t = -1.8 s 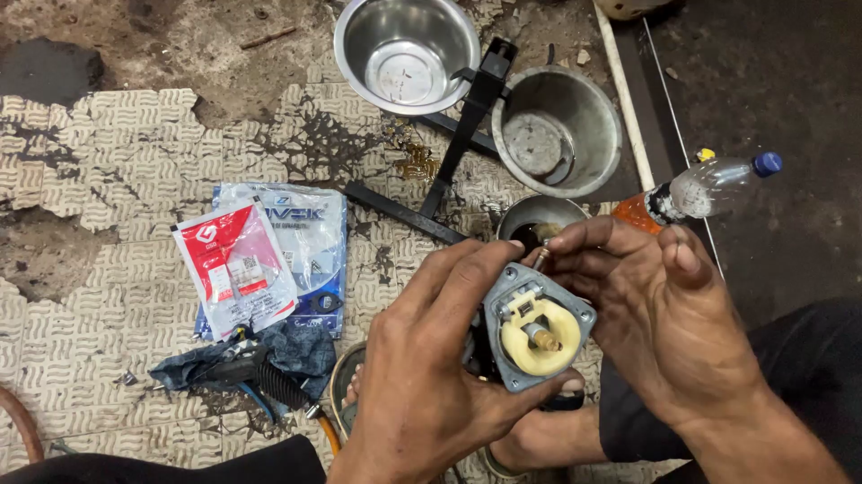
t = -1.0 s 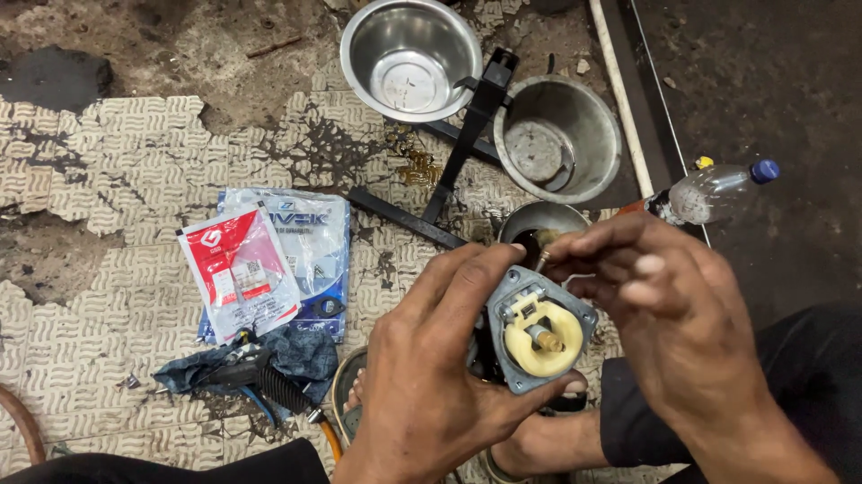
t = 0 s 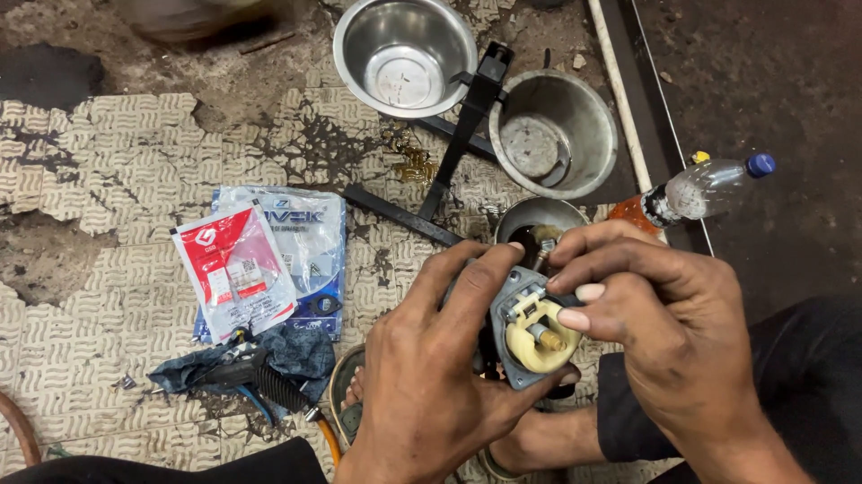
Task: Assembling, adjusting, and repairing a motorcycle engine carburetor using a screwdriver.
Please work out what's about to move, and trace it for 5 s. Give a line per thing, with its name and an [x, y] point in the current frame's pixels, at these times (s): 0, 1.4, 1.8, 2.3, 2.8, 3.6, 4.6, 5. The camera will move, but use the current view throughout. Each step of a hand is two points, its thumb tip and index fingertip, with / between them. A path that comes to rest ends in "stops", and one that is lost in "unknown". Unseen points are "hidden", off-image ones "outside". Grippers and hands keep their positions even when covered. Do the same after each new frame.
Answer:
carburetor body with cream float: [533, 327] [533, 326] [535, 326] [532, 324] [529, 321] [526, 320] [497, 303] [508, 305]
left hand: [568, 366]/[512, 243] [569, 362]/[516, 246] [569, 358]/[517, 245] [570, 373]/[512, 247] [570, 368]/[504, 242] [569, 366]/[500, 237] [550, 343]/[468, 233] [576, 354]/[474, 230]
right hand: [578, 311]/[561, 293] [586, 311]/[564, 287] [591, 304]/[569, 277] [613, 284]/[586, 265] [635, 276]/[606, 259] [629, 274]/[612, 249] [586, 262]/[531, 271] [591, 278]/[506, 278]

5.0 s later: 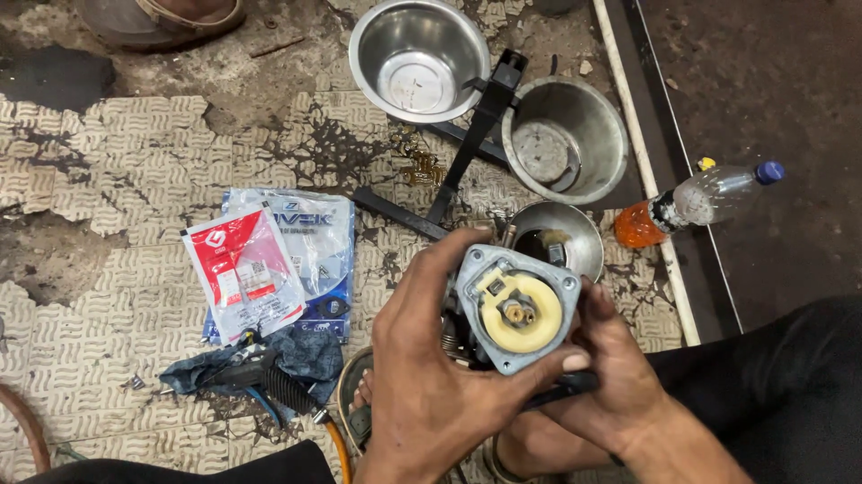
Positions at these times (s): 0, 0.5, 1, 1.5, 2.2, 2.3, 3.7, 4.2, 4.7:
carburetor body with cream float: [515, 309] [535, 327] [558, 353] [571, 303] [583, 298] [584, 297] [592, 278] [593, 273] [598, 282]
left hand: [584, 360]/[481, 234] [597, 382]/[514, 239] [598, 440]/[561, 250] [582, 388]/[519, 224] [592, 399]/[515, 230] [603, 417]/[512, 220] [231, 241]/[161, 168] [106, 264]/[104, 265] outside
right hand: [598, 282]/[512, 282] [588, 284]/[516, 296] [620, 315]/[557, 312] [638, 301]/[544, 273] [652, 304]/[559, 267] [649, 281]/[553, 256] [665, 295]/[555, 236] [666, 288]/[557, 236] [671, 289]/[562, 227]

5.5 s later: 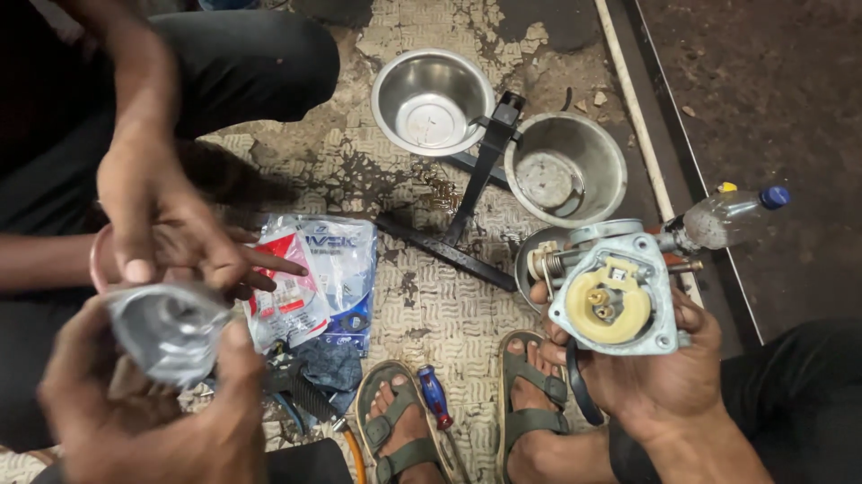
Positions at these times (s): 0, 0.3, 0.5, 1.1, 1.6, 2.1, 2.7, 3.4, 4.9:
carburetor body with cream float: [612, 290] [617, 285] [612, 283] [618, 281] [619, 282] [620, 285] [637, 404] [592, 458] [570, 463]
metal float bowl with pink hose: [171, 332] [307, 409] [358, 437] [442, 418] [441, 415] [398, 450] [373, 390] [403, 373] [398, 368]
right hand: [681, 305]/[576, 245] [691, 299]/[579, 243] [686, 299]/[573, 244] [688, 301]/[577, 247] [687, 295]/[577, 243] [688, 294]/[578, 245] [699, 369]/[531, 327] [631, 424]/[489, 381] [600, 434]/[472, 377]

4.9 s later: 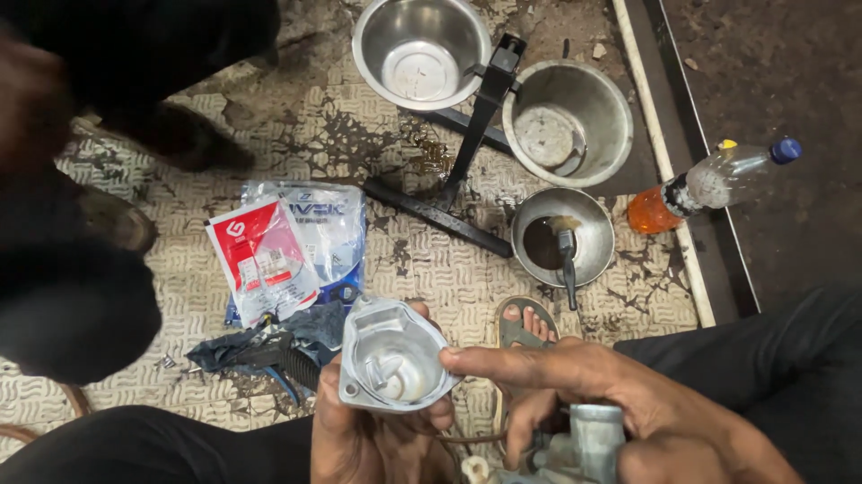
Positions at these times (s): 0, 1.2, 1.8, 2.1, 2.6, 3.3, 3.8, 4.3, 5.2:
carburetor body with cream float: [582, 460] [594, 439] [605, 431] [619, 426] [617, 426] [615, 428] [623, 404] [589, 280] [558, 290]
metal float bowl with pink hose: [396, 356] [372, 364] [380, 337] [387, 321] [377, 325] [383, 336] [395, 325] [409, 319] [473, 311]
left hand: [321, 377]/[401, 318] [289, 373]/[378, 302] [302, 349]/[355, 293] [371, 377]/[376, 289] [370, 375]/[371, 282] [397, 382]/[386, 280] [405, 387]/[387, 283] [392, 373]/[362, 271] [484, 359]/[464, 276]
right hand: [620, 435]/[475, 365] [658, 410]/[523, 336] [656, 386]/[529, 338] [698, 452]/[521, 339] [703, 456]/[531, 342] [695, 458]/[524, 344] [715, 413]/[532, 330] [661, 264]/[549, 247] [600, 288]/[541, 244]

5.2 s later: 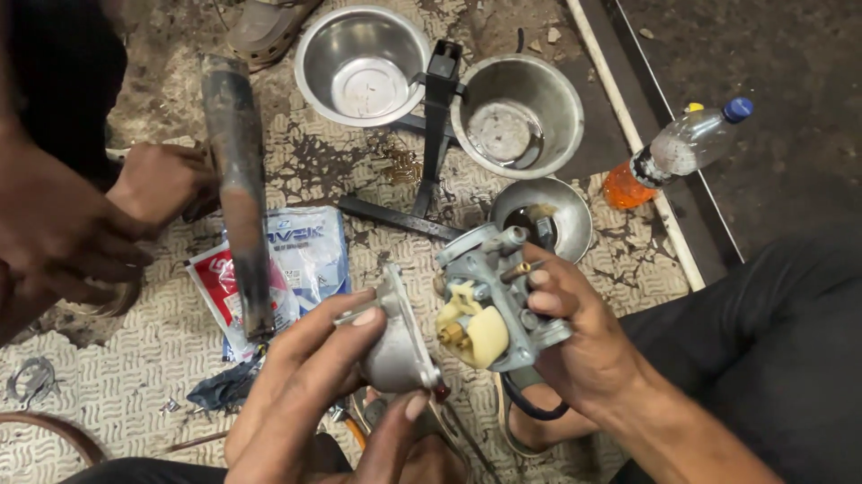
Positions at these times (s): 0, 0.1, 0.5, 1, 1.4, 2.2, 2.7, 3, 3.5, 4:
carburetor body with cream float: [501, 298] [496, 299] [489, 297] [489, 294] [487, 294] [487, 295] [487, 295] [485, 308] [502, 380] [430, 367]
metal float bowl with pink hose: [396, 343] [405, 339] [430, 331] [444, 332] [444, 330] [443, 330] [448, 331] [460, 352] [523, 453] [458, 428]
left hand: [419, 386]/[376, 312] [424, 384]/[389, 311] [436, 383]/[411, 311] [450, 385]/[431, 312] [451, 381]/[430, 311] [452, 384]/[440, 317] [454, 379]/[445, 315] [459, 396]/[397, 311] [498, 468]/[458, 320] [500, 446]/[397, 324]
right hand: [535, 293]/[485, 252] [530, 292]/[485, 255] [518, 291]/[482, 265] [516, 295]/[479, 263] [511, 299]/[476, 253] [501, 300]/[474, 254] [502, 302]/[474, 257] [512, 316]/[481, 262] [549, 390]/[464, 300] outside/[451, 278]

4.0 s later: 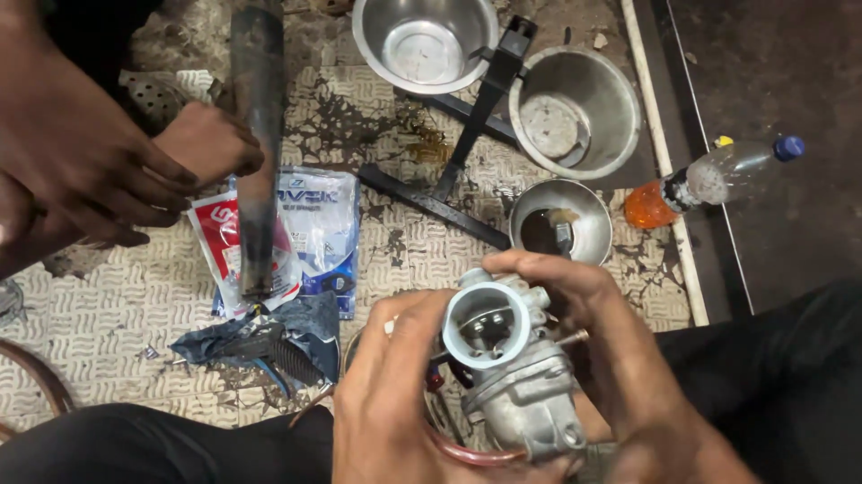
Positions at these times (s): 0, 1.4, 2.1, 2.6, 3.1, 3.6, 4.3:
carburetor body with cream float: [505, 343] [515, 308] [480, 288] [484, 287] [483, 288] [506, 268] [529, 252]
metal float bowl with pink hose: [531, 410] [540, 346] [493, 313] [497, 312] [500, 316] [533, 286] [566, 269]
left hand: [568, 436]/[472, 293] [572, 413]/[474, 265] [520, 345]/[442, 256] [528, 345]/[449, 254] [532, 342]/[452, 252] [538, 344]/[433, 236] [84, 319]/[79, 331]
right hand: outside/[526, 257] [566, 357]/[519, 261] [513, 323]/[491, 256] [526, 322]/[490, 245] [534, 306]/[483, 244] [563, 300]/[507, 226] [601, 288]/[532, 212]

